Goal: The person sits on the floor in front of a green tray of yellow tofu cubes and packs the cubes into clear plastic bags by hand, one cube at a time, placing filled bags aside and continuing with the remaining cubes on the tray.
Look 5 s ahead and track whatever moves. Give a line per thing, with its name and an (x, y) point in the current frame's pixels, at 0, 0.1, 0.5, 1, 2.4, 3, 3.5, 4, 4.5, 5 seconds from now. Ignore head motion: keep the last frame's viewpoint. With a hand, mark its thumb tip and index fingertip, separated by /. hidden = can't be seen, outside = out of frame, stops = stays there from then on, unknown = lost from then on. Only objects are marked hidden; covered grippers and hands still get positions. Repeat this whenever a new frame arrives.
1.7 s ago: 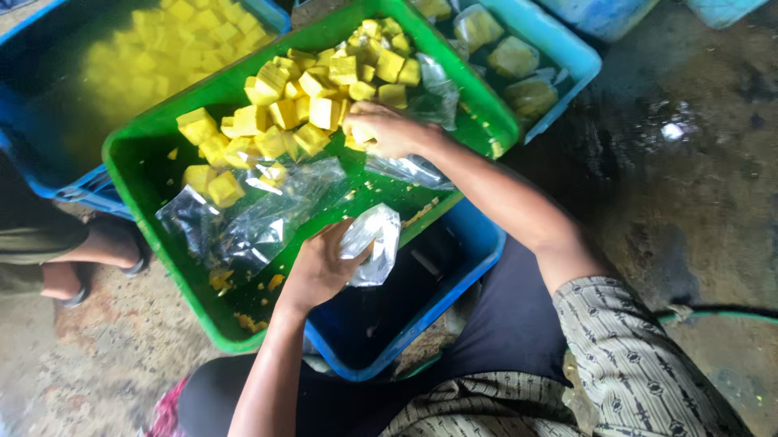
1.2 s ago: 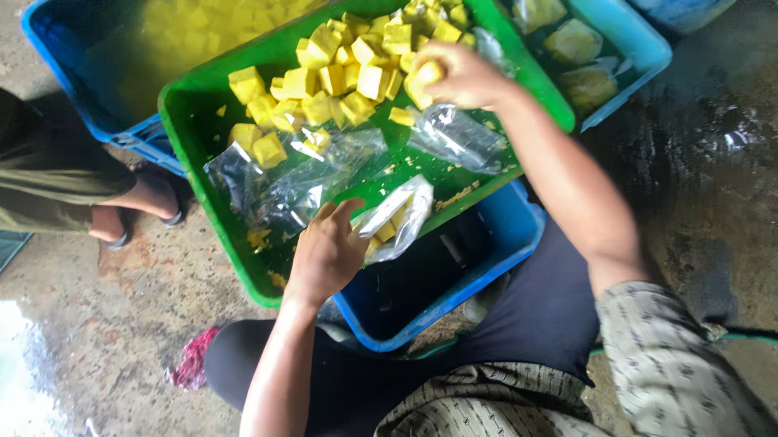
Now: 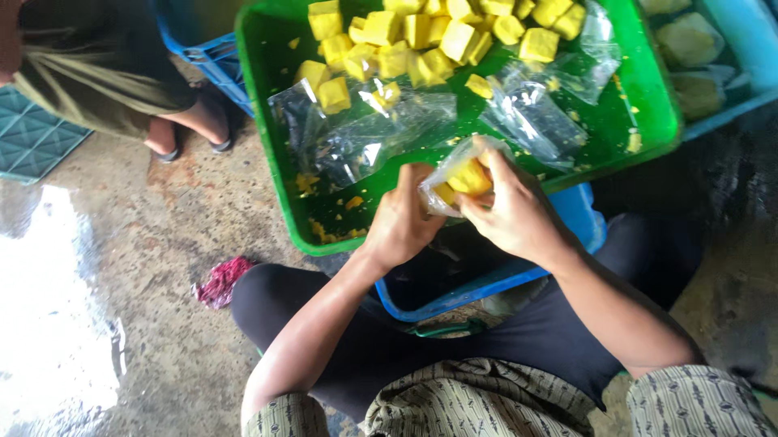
clear plastic bag: (462, 177) (465, 177) (463, 198) (457, 198) hidden hidden hidden hidden hidden hidden
clear plastic bag: (295, 121) (295, 121) (295, 121) (295, 121) (424, 166) (427, 138) (401, 183) (404, 142) (433, 151) (443, 194)
yellow tofu cube: (469, 177) (465, 181) (458, 207) hidden hidden hidden hidden hidden hidden hidden
left hand: (446, 215)/(429, 168) (449, 217)/(431, 171) (439, 232)/(438, 179) (438, 209)/(439, 167) (412, 181)/(395, 170) (427, 187)/(407, 144) (381, 182)/(371, 176) (401, 167)/(388, 132) (412, 140)/(392, 102) (409, 159)/(394, 129)
right hand: (458, 200)/(470, 149) (456, 203)/(468, 157) (469, 218)/(461, 184) (481, 184)/(471, 173) (538, 139)/(549, 64) (481, 134)/(481, 115) (450, 199)/(474, 196) (464, 175)/(449, 143) (479, 188)/(459, 133) (471, 193)/(448, 148)

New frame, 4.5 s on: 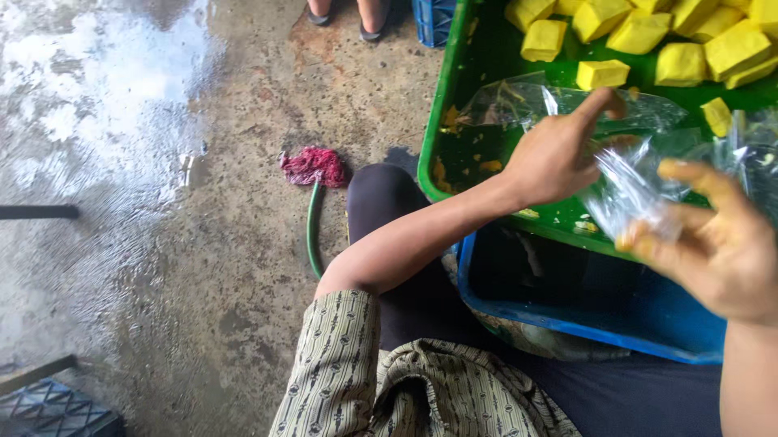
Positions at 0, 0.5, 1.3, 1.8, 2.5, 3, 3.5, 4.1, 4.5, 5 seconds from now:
clear plastic bag: (632, 188) (613, 240) (622, 212) (604, 205) (617, 195) (614, 160) (630, 159) (594, 212) (597, 176) (588, 200)
yellow tofu cube: hidden hidden hidden hidden (696, 36) (578, 64) (621, 135) (681, 234) (584, 197) (564, 204)
left hand: (618, 163)/(629, 109) (597, 180)/(608, 140) (556, 182)/(578, 158) (574, 202)/(566, 165) (578, 190)/(570, 149) (575, 152)/(570, 135) (587, 120)/(590, 111) (560, 206)/(543, 188) (549, 193)/(537, 187) (578, 218)/(575, 163)
right hand: (650, 255)/(678, 186) (647, 258)/(659, 197) (674, 219)/(696, 186) (683, 142)/(669, 132) (661, 63)/(693, 30) (539, 83)/(563, 47) (590, 150)/(600, 119) (664, 237)/(666, 220) (566, 200)/(592, 180) (703, 106)/(717, 101)

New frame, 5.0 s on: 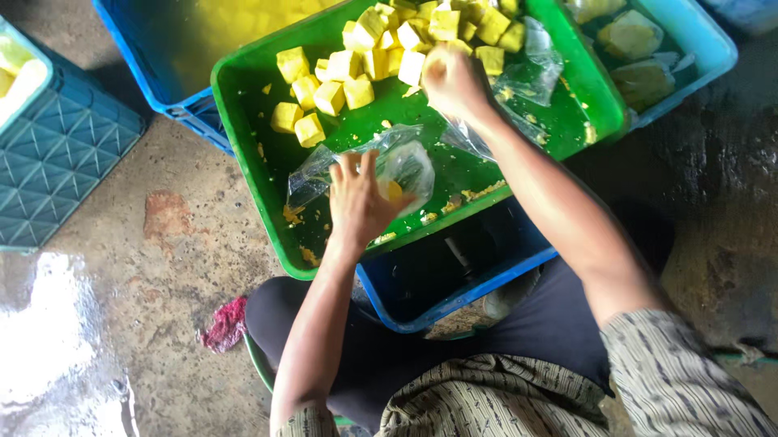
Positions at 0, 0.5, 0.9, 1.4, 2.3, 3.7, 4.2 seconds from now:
clear plastic bag: (404, 178) (391, 182) (391, 179) (389, 184) (391, 195) (416, 206) (414, 210)
yellow tofu cube: hidden (405, 46) (391, 40) (416, 60) (433, 141) hidden hidden
left hand: (409, 194)/(376, 163) (387, 196)/(371, 178) (393, 196)/(370, 177) (394, 199)/(372, 181) (398, 204)/(378, 180) (411, 209)/(405, 205) (408, 214)/(404, 213)
right hand: (418, 84)/(424, 77) (406, 65)/(405, 18) (399, 72)/(398, 20) (407, 55)/(404, 40) (427, 152)/(417, 146) (468, 58)/(472, 53) (456, 57)/(470, 10)

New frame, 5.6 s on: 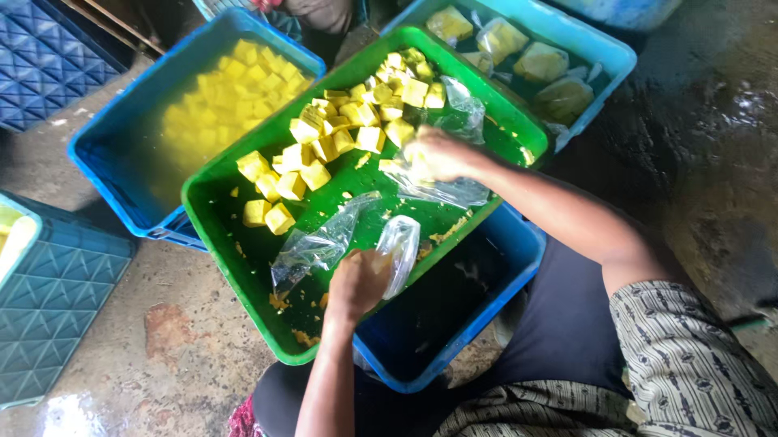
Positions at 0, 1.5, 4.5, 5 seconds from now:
clear plastic bag: (396, 252) (390, 247) (377, 185) (382, 193)
left hand: (391, 261)/(380, 260) (359, 269)/(358, 264) (377, 196)/(361, 180) (361, 188)/(365, 186)
right hand: (412, 177)/(412, 159) (430, 159)/(410, 158) (380, 171)/(371, 157) (402, 185)/(372, 173)

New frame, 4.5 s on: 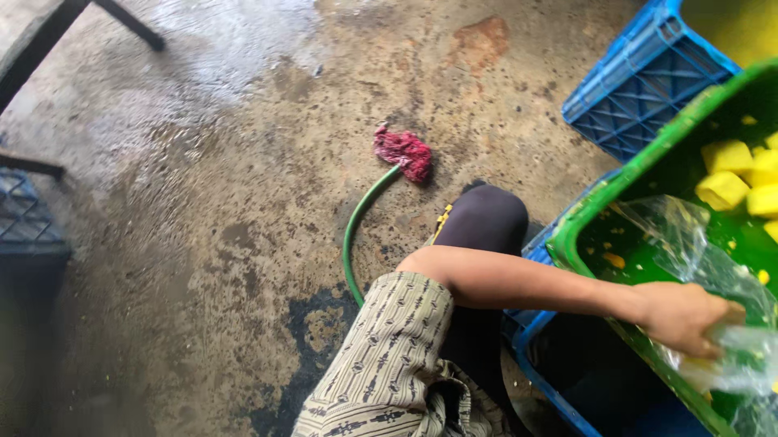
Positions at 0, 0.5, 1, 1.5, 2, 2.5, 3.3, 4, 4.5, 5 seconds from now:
clear plastic bag: (733, 358) (719, 364) (720, 380) (750, 405) outside outside outside outside (747, 419) (745, 388)
yellow tofu cube: hidden (738, 376) (720, 386) (748, 398) hidden hidden hidden hidden hidden hidden
left hand: (715, 359)/(735, 330) (738, 346)/(726, 337) (726, 395)/(732, 362) (749, 422)/(754, 379) outside/(707, 416) (674, 436)/(703, 414) (679, 436)/(703, 409) (683, 436)/(714, 411) (706, 378)/(734, 367) (709, 385)/(757, 354)
right hand: (750, 358)/(772, 342) (738, 396)/(751, 349) (726, 393)/(729, 386) (748, 402)/(762, 396) outside outside outside outside outside (691, 380)/(726, 373)

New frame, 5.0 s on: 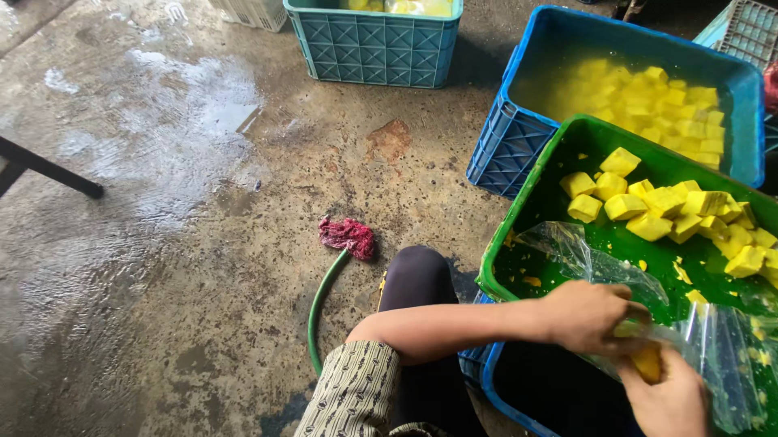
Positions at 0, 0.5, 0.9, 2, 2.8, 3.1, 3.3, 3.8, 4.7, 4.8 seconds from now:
clear plastic bag: (650, 348) (649, 345) (649, 349) (665, 358) (721, 404) outside hidden hidden hidden hidden
clear plastic bag: (590, 261) (590, 261) (590, 261) (590, 261) (601, 300) (610, 299) (621, 279) (687, 307) (643, 270) (621, 254)
yellow tofu cube: (646, 361) (667, 353) (663, 359) hidden hidden hidden hidden hidden hidden hidden
left hand: (620, 352)/(641, 316) (615, 360)/(638, 326) (625, 373)/(648, 324) (610, 353)/(641, 334) (563, 280)/(562, 264) (574, 256)/(572, 251) (575, 239)/(586, 208) (657, 326)/(666, 318) (657, 327)/(664, 263) (643, 371)/(666, 327)
right hand: (619, 359)/(640, 344) (650, 352)/(664, 329) (644, 354)/(660, 346) (642, 367)/(702, 321) outside outside unknown

